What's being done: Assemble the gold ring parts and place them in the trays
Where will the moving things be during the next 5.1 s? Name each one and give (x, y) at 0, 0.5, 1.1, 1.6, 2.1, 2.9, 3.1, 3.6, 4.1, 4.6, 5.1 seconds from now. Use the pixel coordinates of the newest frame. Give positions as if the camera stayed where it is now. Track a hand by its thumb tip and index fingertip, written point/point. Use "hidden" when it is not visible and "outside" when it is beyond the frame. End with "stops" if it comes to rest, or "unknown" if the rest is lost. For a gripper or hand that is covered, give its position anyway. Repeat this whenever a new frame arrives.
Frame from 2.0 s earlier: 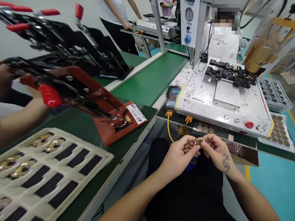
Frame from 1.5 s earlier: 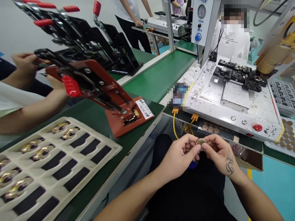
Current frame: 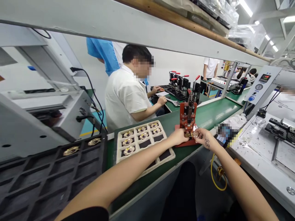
gold watch case: (195, 134) (189, 135) stops
gold watch case: (187, 134) (167, 129) (162, 136) (179, 151) (190, 155) (194, 161) (195, 161) (196, 159) (194, 160) (36, 162) (40, 164)
red-handled toggle press lever: (189, 91) (189, 91) (194, 101) (193, 116) stops
left hand: (190, 139)/(191, 136) (170, 134)/(168, 129) (164, 140)/(165, 133) (176, 157)/(181, 147) (192, 168)/(192, 148) (195, 163)/(192, 160) (195, 165)/(193, 161) (194, 163)/(195, 159) (196, 164)/(197, 159) (75, 143)/(74, 143) (109, 146)/(105, 149)
right hand: (195, 138)/(194, 133) (187, 139)/(185, 135) (198, 92)/(186, 95) (195, 137)/(190, 133) (195, 152)/(190, 154) (199, 157)/(194, 158) (200, 158)/(195, 159) (201, 157)/(196, 158) (201, 159)/(196, 159) (205, 174)/(203, 167) (205, 174)/(204, 169)

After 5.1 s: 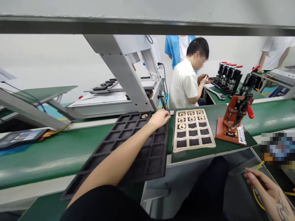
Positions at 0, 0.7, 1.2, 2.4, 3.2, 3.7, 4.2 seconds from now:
gold watch case: (182, 126) (272, 163) hidden hidden hidden hidden hidden
left hand: (172, 118)/(169, 119) (276, 166)/(284, 172) outside unknown
right hand: (248, 176)/(245, 171) (271, 177)/(275, 154) outside outside unknown

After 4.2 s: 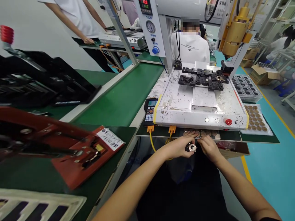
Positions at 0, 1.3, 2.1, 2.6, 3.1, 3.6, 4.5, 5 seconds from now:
gold watch case: (192, 148) (185, 154) (185, 158) (186, 159) (186, 159) (182, 154) (176, 160) (147, 155)
round bronze disc: hidden (202, 153) (188, 157) (188, 158) (188, 158) (184, 153) (179, 158) (153, 149)
left hand: (192, 153)/(195, 148) (185, 152)/(190, 145) (184, 158)/(190, 148) (185, 159)/(191, 148) (189, 161)/(192, 149) (184, 159)/(182, 146) (177, 161)/(178, 162) outside/(1, 174)
right hand: (200, 142)/(195, 143) (203, 149)/(205, 154) (190, 155)/(194, 160) (191, 155)/(195, 161) (191, 156)/(195, 161) (186, 154)/(188, 156) (180, 161)/(179, 155) (157, 156)/(148, 147)

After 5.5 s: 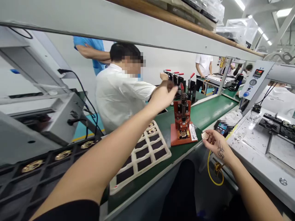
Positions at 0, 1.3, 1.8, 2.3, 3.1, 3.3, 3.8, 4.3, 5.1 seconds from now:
gold watch case: (183, 133) (40, 132) outside outside hidden hidden hidden hidden hidden
gold watch case: (205, 136) (184, 135) stops
gold watch case: (123, 144) (123, 144) (123, 144) (122, 144) (203, 146) (229, 154) outside outside outside
red-handled toggle press lever: (181, 88) hidden hidden (186, 114) stops
left hand: (179, 88)/(179, 89) (70, 132)/(57, 130) outside (120, 139)/(122, 139) (196, 144)/(201, 146) (225, 154)/(231, 156) outside outside outside

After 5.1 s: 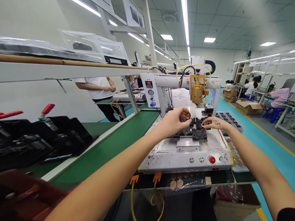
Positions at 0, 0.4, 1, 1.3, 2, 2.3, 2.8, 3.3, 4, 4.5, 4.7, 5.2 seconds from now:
gold watch case: (186, 115) (174, 128) (165, 175) (179, 194) (179, 195) (182, 193) (168, 209) (166, 216) (165, 219) stops
gold watch case: (203, 125) (202, 124) (197, 124) (197, 124) (197, 124) (197, 124) (197, 124) hidden hidden hidden hidden hidden
round bronze disc: hidden hidden hidden hidden hidden (199, 190) (186, 203) (182, 212) (180, 212) (182, 211) (182, 212) (178, 215)
left hand: (190, 121)/(190, 116) (177, 134)/(177, 128) (167, 183)/(169, 169) (179, 202)/(183, 190) (179, 203)/(182, 192) (184, 202)/(183, 190) (163, 206)/(172, 196) (160, 215)/(170, 200) (157, 219)/(169, 202) stops
right hand: (203, 127)/(202, 124) (202, 125)/(202, 126) (224, 152)/(229, 152) (196, 180)/(193, 180) (192, 204)/(191, 205) (198, 190)/(198, 186) (186, 198)/(189, 202) (183, 204)/(188, 215) (182, 205)/(185, 215) (183, 204)/(186, 214) (182, 205)/(186, 215) (179, 208)/(184, 217)

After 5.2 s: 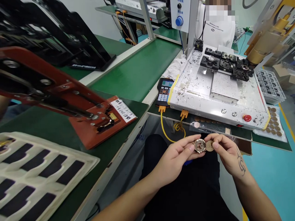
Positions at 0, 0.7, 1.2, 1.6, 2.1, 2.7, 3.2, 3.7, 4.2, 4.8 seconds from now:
gold watch case: (200, 145) (200, 145) (201, 145) (199, 145) (195, 143) (175, 152) (104, 151) (83, 129) (78, 120) outside
gold watch case: (106, 125) (106, 125) (106, 125) (106, 125) (106, 125) (106, 125) (106, 125) (106, 125) (90, 123) outside
round bronze disc: hidden hidden hidden hidden hidden hidden hidden (79, 128) (73, 128) hidden
round bronze disc: (209, 146) (200, 145) (201, 145) (199, 145) (195, 143) (175, 152) (104, 151) (83, 129) (78, 120) outside
left hand: (197, 145)/(202, 136) (198, 145)/(202, 135) (199, 146)/(204, 135) (200, 150)/(203, 138) (196, 147)/(194, 130) (182, 147)/(184, 146) (2, 71)/outside outside (93, 130)/(93, 127) outside
right hand: (213, 143)/(214, 149) (204, 144)/(207, 150) (205, 144)/(207, 149) (203, 145)/(207, 151) (197, 143)/(198, 144) (184, 155)/(174, 142) (158, 131)/(149, 119) (128, 122)/(122, 113) (110, 119)/(106, 114) unknown

